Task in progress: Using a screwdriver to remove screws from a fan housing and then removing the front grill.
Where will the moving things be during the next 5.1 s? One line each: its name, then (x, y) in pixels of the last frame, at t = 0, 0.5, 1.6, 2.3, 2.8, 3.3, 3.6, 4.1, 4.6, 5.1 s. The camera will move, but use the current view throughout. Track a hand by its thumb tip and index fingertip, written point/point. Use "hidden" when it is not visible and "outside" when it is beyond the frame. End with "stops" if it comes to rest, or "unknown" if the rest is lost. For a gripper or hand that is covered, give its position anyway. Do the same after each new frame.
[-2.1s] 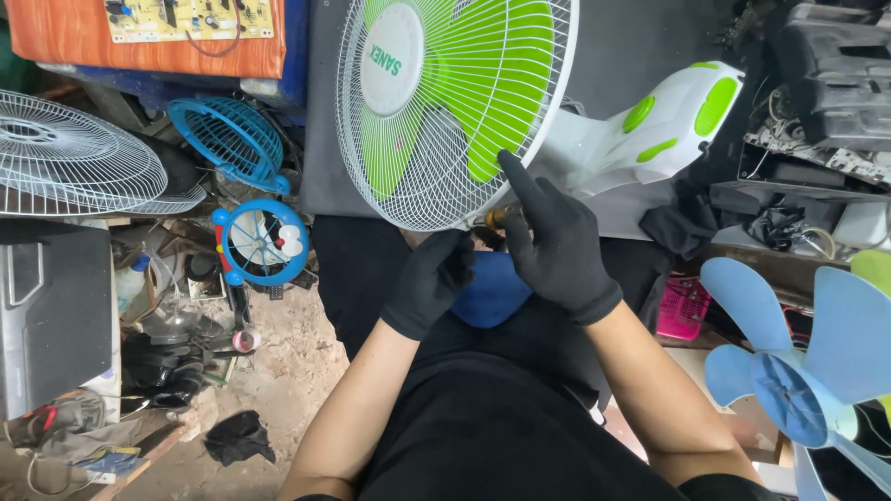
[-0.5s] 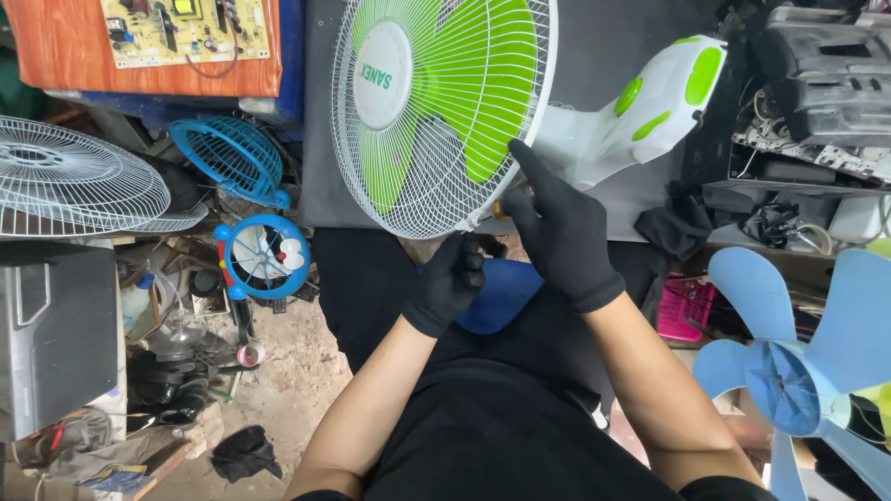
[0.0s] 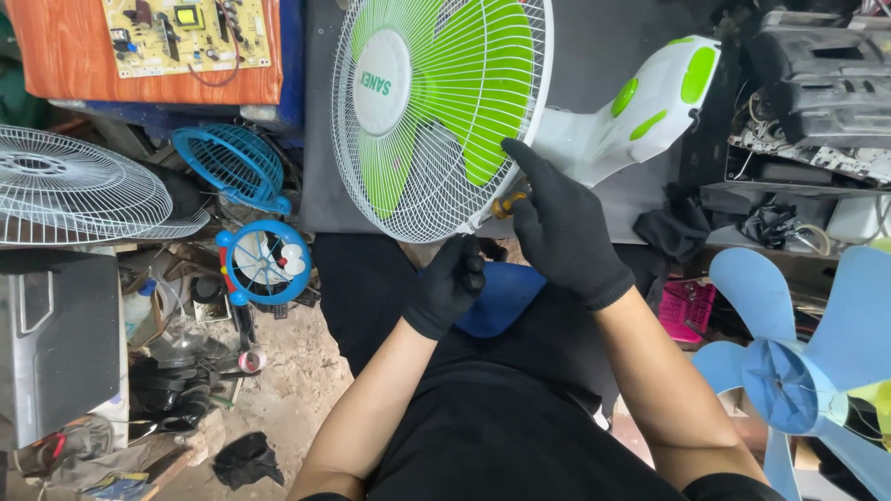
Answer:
right hand: (512, 189)/(504, 132) (508, 189)/(504, 142) (512, 191)/(506, 127) (497, 179)/(506, 154) (507, 181)/(504, 156) (512, 190)/(506, 153) (510, 187)/(507, 139) (512, 187)/(511, 141) (517, 182)/(510, 144) (505, 176)/(503, 143)

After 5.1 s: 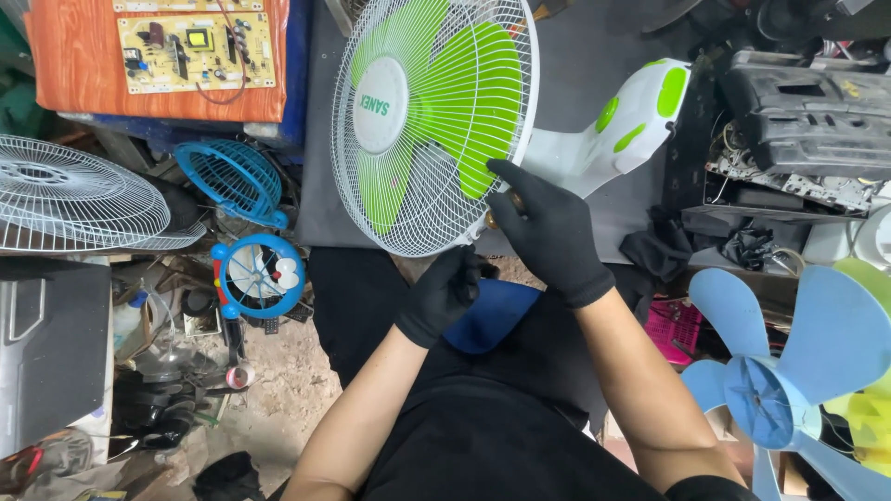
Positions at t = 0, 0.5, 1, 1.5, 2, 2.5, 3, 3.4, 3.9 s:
left hand: (461, 249)/(471, 250) (462, 251)/(473, 252) (460, 253)/(471, 252) (460, 251)/(472, 248) (464, 251)/(477, 249) (463, 250)/(474, 248) (464, 251)/(478, 247) (467, 247)/(481, 243) (486, 241)/(503, 229)
right hand: (495, 193)/(493, 162) (506, 200)/(493, 153) (500, 202)/(501, 153) (504, 202)/(492, 150) (505, 207)/(496, 161) (518, 195)/(494, 162) (511, 194)/(501, 143) (514, 186)/(498, 156) (510, 192)/(497, 163)

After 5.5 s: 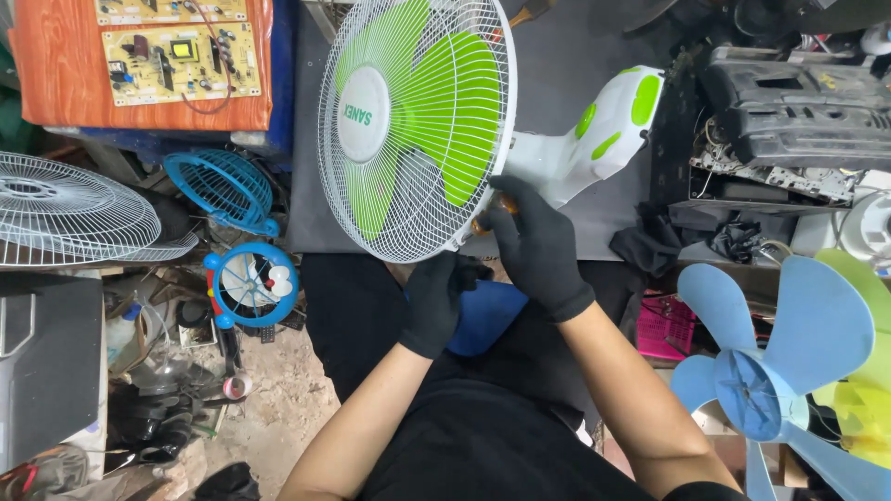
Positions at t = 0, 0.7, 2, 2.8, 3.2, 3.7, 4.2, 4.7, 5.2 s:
right hand: (491, 202)/(494, 172) (488, 195)/(493, 176) (492, 201)/(500, 183) (493, 205)/(489, 177) (486, 199)/(480, 179) (489, 194)/(484, 176) (477, 200)/(478, 182) (486, 199)/(478, 174) (494, 192)/(481, 156)

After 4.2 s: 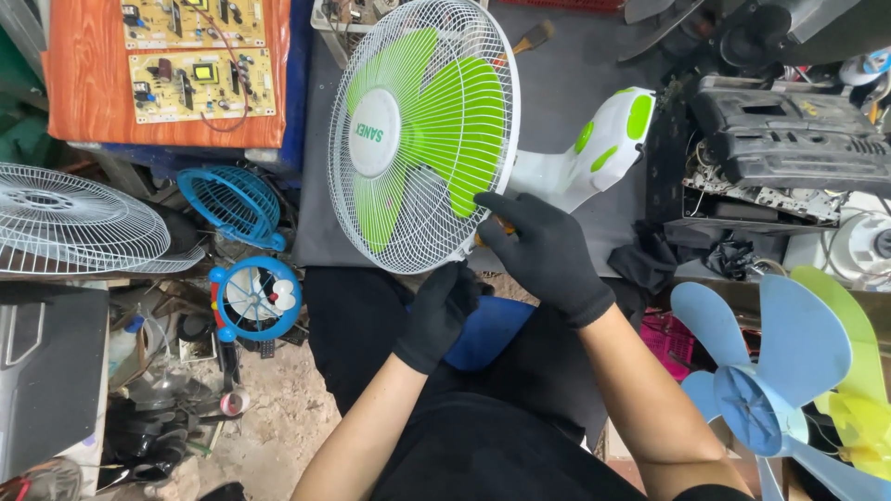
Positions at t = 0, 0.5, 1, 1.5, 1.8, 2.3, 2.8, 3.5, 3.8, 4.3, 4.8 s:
left hand: (453, 264)/(465, 263) (452, 263)/(465, 261) (453, 263)/(464, 259) (452, 264)/(464, 261) (455, 265)/(467, 261) (454, 262)/(466, 258) (456, 262)/(468, 257) (446, 255)/(456, 245) (454, 272)/(449, 254) (444, 261)/(448, 239) (464, 259)/(477, 253)
right hand: (482, 214)/(482, 197) (490, 213)/(482, 191) (497, 207)/(486, 173) (495, 208)/(483, 174) (495, 209)/(485, 178) (503, 207)/(486, 171) (500, 210)/(493, 175) (503, 211)/(492, 168) (500, 212)/(490, 170) (486, 217)/(473, 176) (493, 217)/(486, 176)

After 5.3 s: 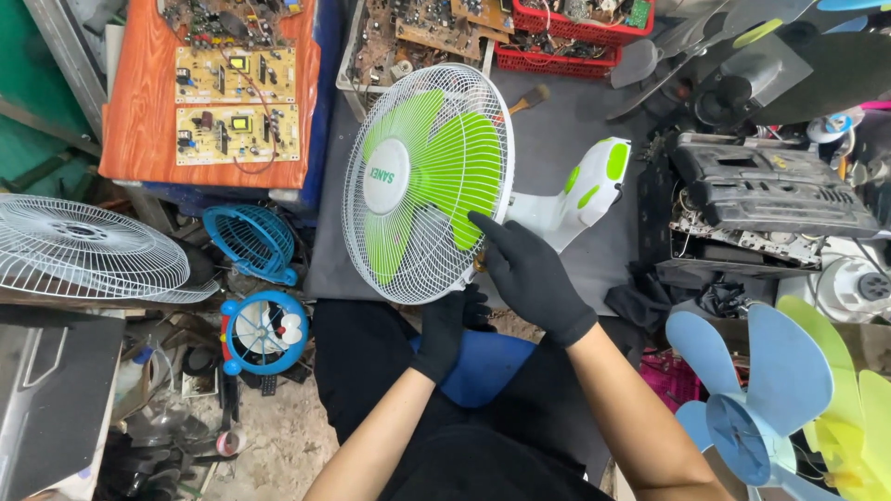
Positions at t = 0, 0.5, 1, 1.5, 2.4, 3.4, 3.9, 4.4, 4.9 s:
left hand: (465, 291)/(477, 284) (465, 290)/(477, 284) (449, 289)/(464, 276) (468, 320)/(458, 289) (460, 310)/(459, 285) (468, 302)/(458, 277) (461, 299)/(461, 277) (467, 309)/(458, 282) (451, 291)/(460, 272)
right hand: (487, 245)/(472, 211) (482, 240)/(472, 218) (488, 243)/(481, 222) (487, 242)/(488, 212) (486, 244)/(485, 208) (491, 244)/(488, 200) (494, 238)/(484, 207) (497, 237)/(488, 204) (490, 237)/(481, 206)

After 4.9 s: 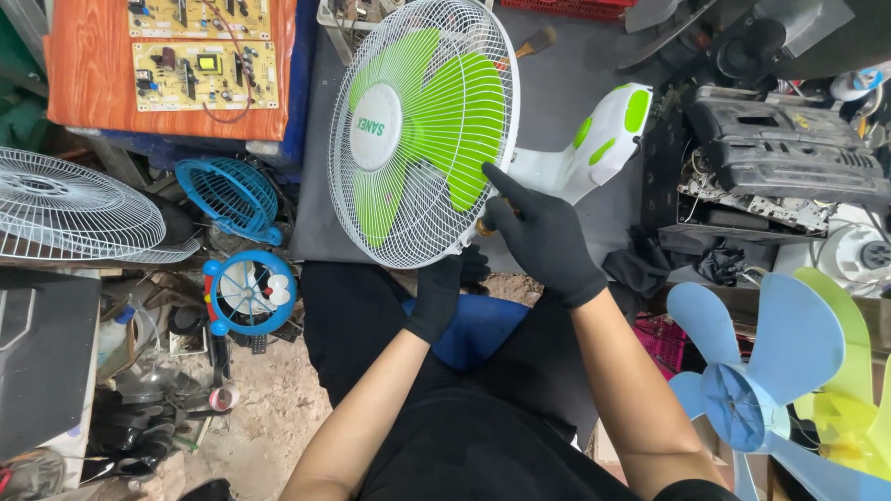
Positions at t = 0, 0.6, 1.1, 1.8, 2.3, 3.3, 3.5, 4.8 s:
left hand: (447, 255)/(456, 236) (444, 246)/(450, 237) (456, 256)/(456, 257) (465, 256)/(469, 242) (479, 278)/(474, 260) (481, 244)/(491, 241) (480, 243)/(490, 239) (470, 236)/(488, 229)

